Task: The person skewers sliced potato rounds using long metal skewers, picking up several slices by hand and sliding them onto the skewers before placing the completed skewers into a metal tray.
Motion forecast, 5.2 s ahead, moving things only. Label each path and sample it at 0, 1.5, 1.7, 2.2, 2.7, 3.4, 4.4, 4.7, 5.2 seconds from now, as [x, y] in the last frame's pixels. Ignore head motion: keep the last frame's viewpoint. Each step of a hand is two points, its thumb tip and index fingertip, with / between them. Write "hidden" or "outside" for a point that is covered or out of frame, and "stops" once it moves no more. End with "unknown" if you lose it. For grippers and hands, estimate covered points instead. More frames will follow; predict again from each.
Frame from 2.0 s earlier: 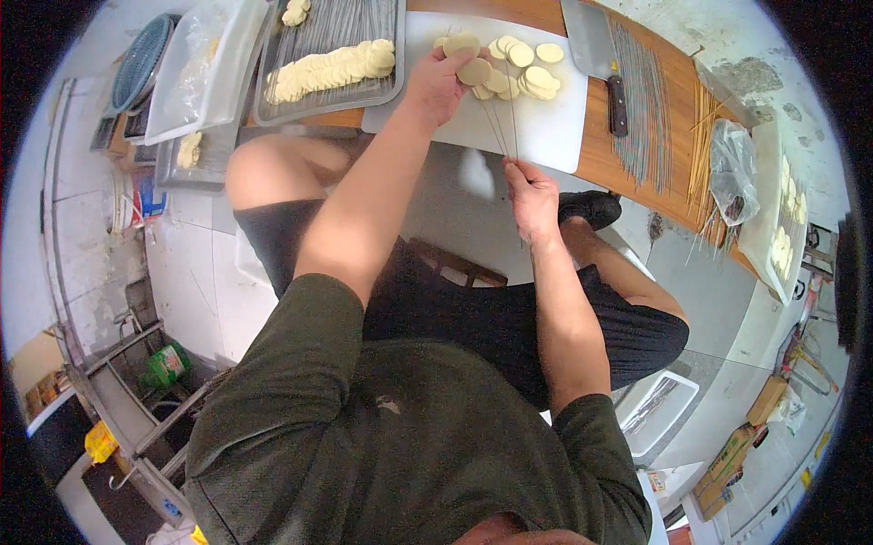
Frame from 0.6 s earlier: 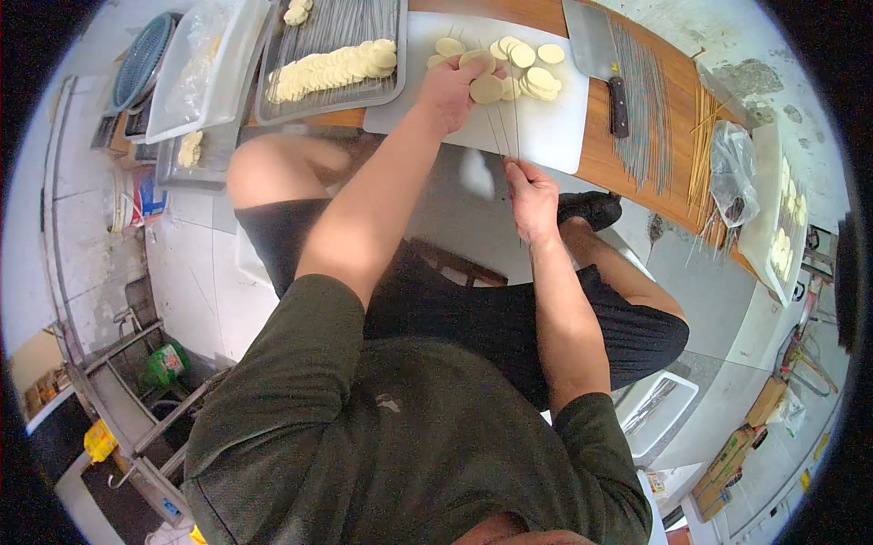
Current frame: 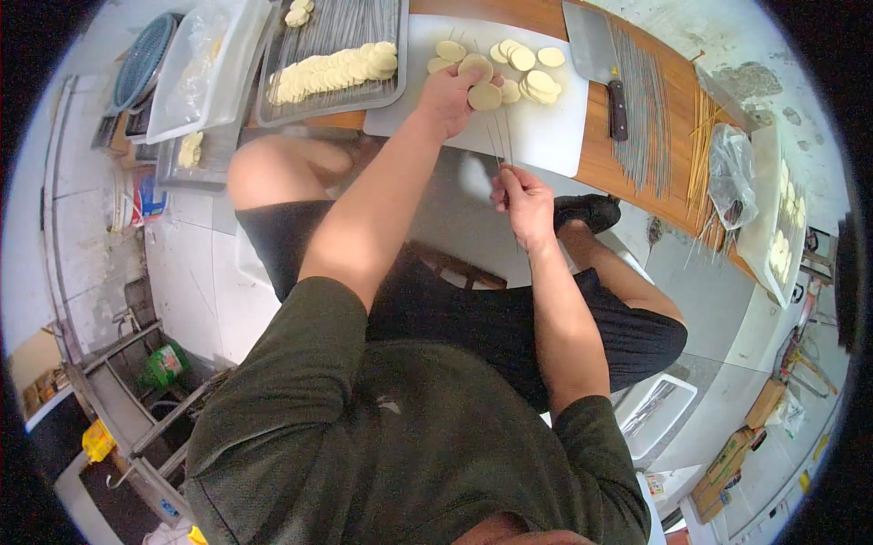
bunch of metal skewers with potato slices: [494, 123] [456, 100] [457, 97] [473, 94] [431, 37] [476, 46] [412, 68] [402, 48] [408, 47]
left hand: [483, 68]/[489, 69] [443, 144]/[449, 152] [448, 146]/[447, 145] [444, 116]/[448, 123] [432, 1]/outside [481, 27]/[463, 4] [387, 6]/[404, 9] [399, 36]/[412, 43] [291, 43]/[291, 46]
right hand: [506, 172]/[498, 169] [457, 126]/[453, 139] [460, 117]/[450, 128] [479, 118]/[468, 119] [465, 67]/[452, 76] [496, 81]/[483, 92] [436, 138]/[433, 132] [415, 101]/[411, 107] [425, 97]/[423, 106]

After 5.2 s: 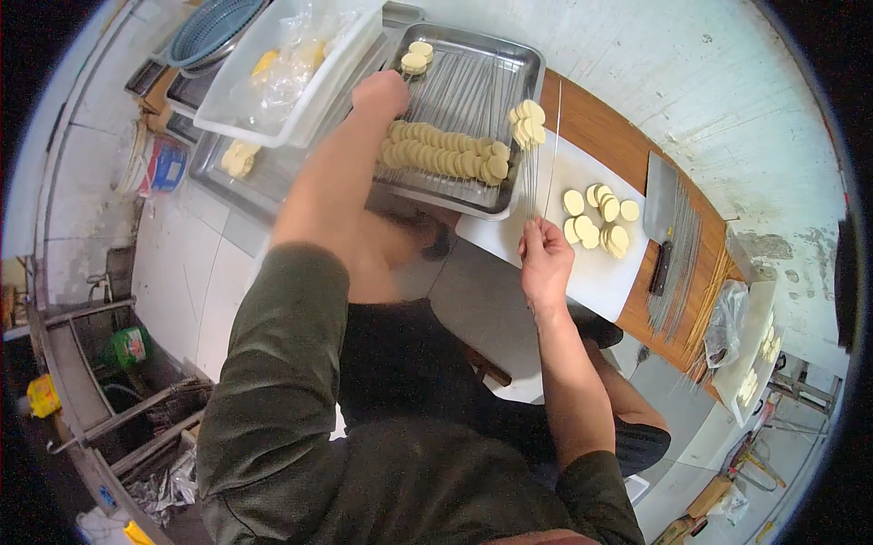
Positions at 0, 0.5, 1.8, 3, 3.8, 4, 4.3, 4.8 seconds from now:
bunch of metal skewers with potato slices: [531, 166] [541, 178] [541, 184] [452, 94] [435, 91] [435, 90] [434, 89] [443, 82]
left hand: [397, 89]/[392, 89] [399, 88]/[390, 89] [429, 81]/[425, 97] [419, 95]/[412, 97] [418, 87]/[415, 88] [417, 88]/[415, 90] [421, 89]/[418, 81] [448, 93]/[433, 86]
right hand: [529, 224]/[522, 231] [539, 242]/[530, 248] [536, 246]/[529, 242] [448, 123]/[444, 129] [429, 126]/[433, 124] [427, 124]/[429, 125] [426, 127]/[427, 131] [483, 160]/[479, 159]

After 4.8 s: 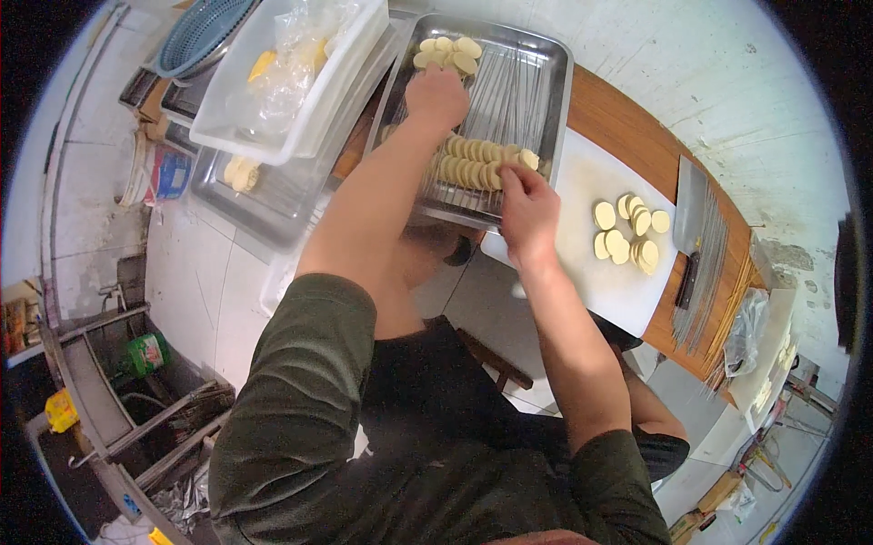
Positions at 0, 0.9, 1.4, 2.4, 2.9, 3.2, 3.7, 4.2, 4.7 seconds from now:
bunch of thin metal skewers: hidden hidden hidden [708, 271] [704, 310] [667, 309] [618, 312] [607, 313] [607, 315]
round potato slice: hidden hidden hidden hidden hidden [654, 219] [631, 233] [617, 201] [615, 195]
left hand: [465, 92]/[446, 84] [456, 87]/[446, 84] [503, 84]/[480, 70] [634, 205]/[628, 184] [643, 217]/[639, 199] [660, 222]/[652, 215] [631, 237]/[627, 227] [610, 202]/[614, 201] [606, 198]/[611, 189]
right hand: [508, 172]/[503, 169] [570, 249]/[561, 250] [646, 277]/[635, 280] [703, 284]/[701, 293] [699, 313]/[695, 314] [655, 325]/[654, 324] [605, 337]/[605, 339] [593, 342]/[589, 340] [592, 342]/[588, 338]

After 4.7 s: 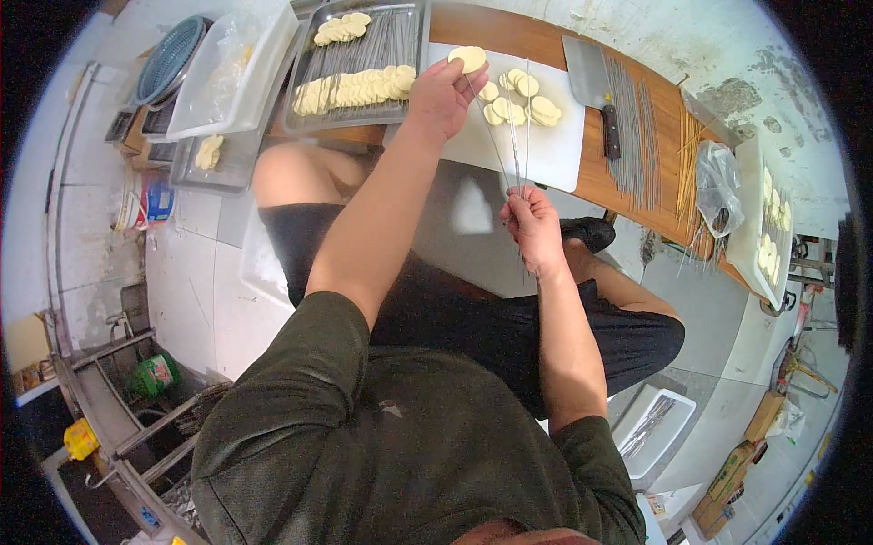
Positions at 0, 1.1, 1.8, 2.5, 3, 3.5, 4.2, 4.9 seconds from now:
bunch of thin metal skewers: [516, 166] [519, 163] [521, 162] [556, 161] [576, 162] [537, 158] stops
round potato slice: [467, 59] [480, 68] [490, 78] [556, 112] [579, 115] [517, 114] stops
left hand: [456, 61]/[465, 58] [468, 66]/[480, 69] [476, 73]/[486, 75] [504, 101]/[494, 101] [546, 111]/[531, 103] [495, 66]/[501, 67] [497, 65]/[503, 65] [502, 71]/[506, 75]
right hand: [512, 198]/[508, 196] [512, 196]/[508, 195] [515, 193]/[510, 193] [551, 183]/[546, 185] [568, 182]/[564, 184] [535, 187]/[528, 187] stops

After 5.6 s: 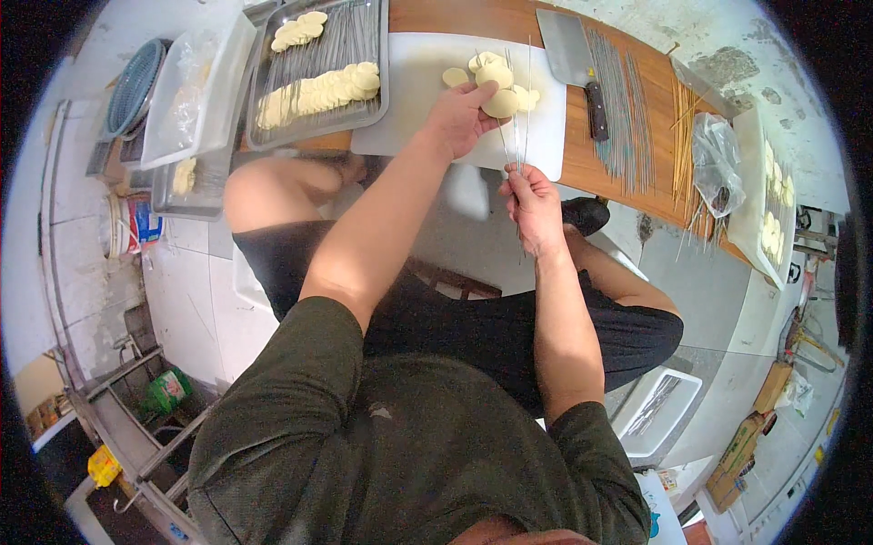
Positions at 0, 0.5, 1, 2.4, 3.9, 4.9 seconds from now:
round potato slice: [501, 104] [477, 92] [480, 99] [437, 56] [459, 66] [464, 72]
round potato slice: [494, 78] [466, 69] [472, 73] [424, 37] [449, 44] [453, 46]
left hand: [491, 82]/[498, 83] [472, 77]/[476, 77] [483, 83]/[484, 79] [440, 53]/[438, 42] [465, 62]/[460, 52] [451, 51]/[464, 50]

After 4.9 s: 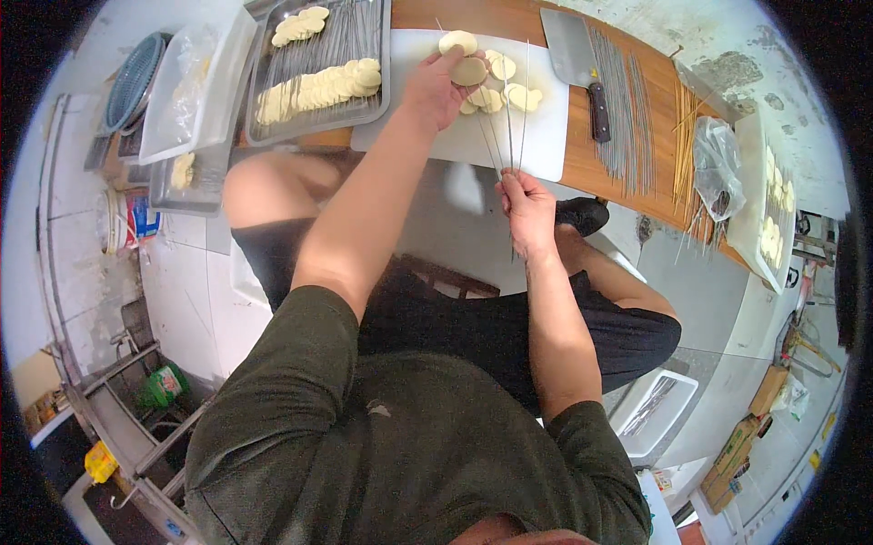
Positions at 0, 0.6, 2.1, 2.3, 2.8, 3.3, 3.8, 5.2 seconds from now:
bunch of thin metal skewers: [509, 144] [512, 143] [505, 137] [523, 143] [527, 145] [516, 149] [510, 152] [505, 149]
round potato slice: [468, 71] [470, 76] [478, 103] [441, 93] [432, 88] [422, 84] stops
round potato slice: [457, 44] [461, 50] [473, 77] [437, 69] [432, 68] stops
round potato slice: hidden hidden hidden [481, 96] [481, 96] [481, 88] [486, 93] [466, 77]
left hand: [454, 49]/[467, 49] [462, 52]/[472, 51] [471, 66]/[483, 71] [443, 63]/[443, 68] [469, 87]/[463, 64] [484, 94]/[474, 88] [488, 99]/[483, 92] [465, 78]/[469, 77]
right hand: [506, 178]/[497, 175] [507, 174]/[500, 177] [501, 166]/[493, 162] [511, 171]/[504, 170] [524, 171]/[516, 174] [511, 174]/[506, 178] [506, 176]/[502, 181] [500, 179]/[494, 180]

